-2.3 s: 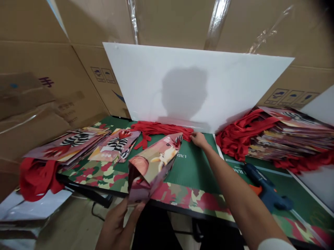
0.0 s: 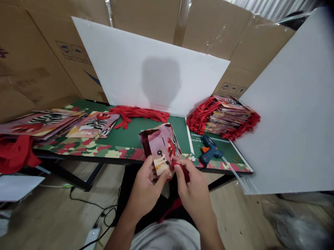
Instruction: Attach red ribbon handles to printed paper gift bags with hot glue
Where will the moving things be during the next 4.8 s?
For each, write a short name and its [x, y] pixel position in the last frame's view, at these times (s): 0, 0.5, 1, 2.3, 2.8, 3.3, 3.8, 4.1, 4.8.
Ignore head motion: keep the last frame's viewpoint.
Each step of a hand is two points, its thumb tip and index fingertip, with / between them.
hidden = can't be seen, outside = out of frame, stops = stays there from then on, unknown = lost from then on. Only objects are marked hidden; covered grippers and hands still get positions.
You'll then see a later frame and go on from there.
red ribbon handle: [180, 187] [182, 177] [183, 180] [184, 204] [187, 198] [184, 191] [182, 181] [181, 177] [198, 180]
left hand: [171, 169]/[165, 160] [170, 173]/[166, 164] [172, 173]/[164, 166] [178, 176]/[170, 168] [178, 175]/[171, 167] [175, 173]/[169, 167] [173, 168]/[169, 159] [172, 167]/[169, 161] [151, 162]/[145, 150]
right hand: [177, 167]/[172, 165] [176, 169]/[171, 167] [177, 170]/[173, 169] [183, 173]/[175, 169] [181, 171]/[178, 179] [178, 168]/[176, 177] [175, 166]/[174, 171] [171, 166]/[173, 166] [236, 191]/[241, 195]

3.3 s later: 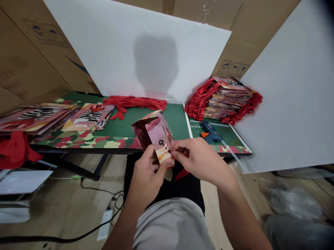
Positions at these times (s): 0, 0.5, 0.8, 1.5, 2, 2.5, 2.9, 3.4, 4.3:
pink butterfly-print paper gift bag: [154, 135] [156, 133] [156, 134] [150, 132] [157, 133] [150, 135] [144, 135] stops
red ribbon handle: [182, 174] [180, 165] [179, 161] [196, 163] [232, 157] [168, 159] [166, 167] [167, 170] [170, 173]
left hand: [172, 158]/[166, 152] [171, 154]/[166, 145] [168, 152]/[166, 147] [147, 148]/[141, 138] [154, 152]/[151, 138] [162, 157]/[152, 134] [158, 148]/[151, 137] [158, 149]/[150, 139] [164, 152]/[152, 139]
right hand: [176, 153]/[174, 162] [173, 151]/[172, 156] [168, 151]/[171, 151] [234, 170]/[239, 174] unknown

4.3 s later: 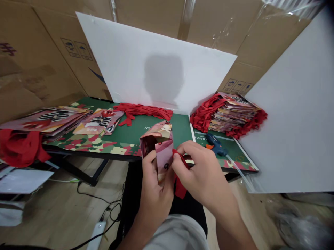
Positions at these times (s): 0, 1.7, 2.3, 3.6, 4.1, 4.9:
pink butterfly-print paper gift bag: [158, 146] [164, 143] [163, 130] stops
red ribbon handle: [180, 186] [181, 184] [173, 162] [158, 153] [162, 155] [162, 157]
left hand: [174, 163]/[162, 149] [173, 165]/[172, 152] [170, 141]/[180, 135] [151, 155]/[156, 149] [151, 153]/[156, 147] [152, 154]/[156, 146]
right hand: [177, 155]/[178, 166] [175, 159]/[179, 158] [177, 136]/[183, 137] [172, 147]/[167, 140] [170, 147]/[166, 140] [171, 150]/[167, 139]

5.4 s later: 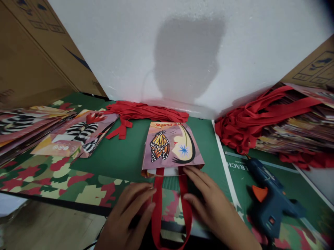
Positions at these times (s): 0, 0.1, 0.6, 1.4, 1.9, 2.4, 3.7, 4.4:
red ribbon handle: [171, 213] [168, 213] [168, 213] [168, 219] [169, 217] [168, 215] [171, 214] [173, 213]
left hand: [146, 201]/[154, 189] [141, 188]/[146, 179] [159, 171]/[160, 151] [159, 174]/[160, 154] stops
right hand: [189, 192]/[183, 171] [203, 192]/[196, 177] [232, 223]/[227, 208] [180, 183]/[177, 180] [184, 173]/[183, 185] [185, 174]/[182, 180] [186, 202]/[178, 186] [197, 205]/[185, 190]

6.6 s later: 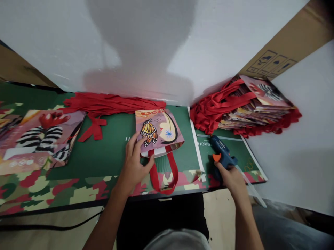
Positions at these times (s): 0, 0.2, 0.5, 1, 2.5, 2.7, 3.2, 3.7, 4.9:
blue hot glue gun: [224, 154] [224, 159] [236, 166] [196, 165] [184, 165] [179, 164] [183, 164] hidden [183, 163]
right hand: [214, 161]/[221, 168] [219, 169]/[223, 168] [230, 177]/[223, 172] [190, 187]/[191, 183] [178, 179]/[175, 170] [174, 181]/[176, 174] [178, 180]/[184, 176] unknown

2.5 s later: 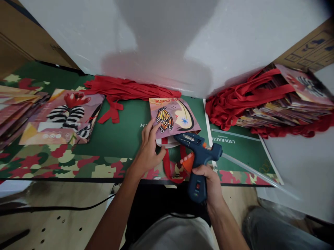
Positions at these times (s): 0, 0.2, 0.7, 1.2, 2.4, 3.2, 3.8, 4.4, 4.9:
pink butterfly-print paper gift bag: [174, 119] [174, 118] [175, 119] [175, 119] [174, 120] [174, 121] [171, 122] [168, 123] [167, 122]
blue hot glue gun: [200, 156] [194, 154] [197, 155] hidden [198, 154] [202, 157] [206, 158] [200, 156] [217, 160]
right hand: [192, 169]/[189, 160] [188, 170]/[188, 164] [191, 171]/[196, 167] unknown

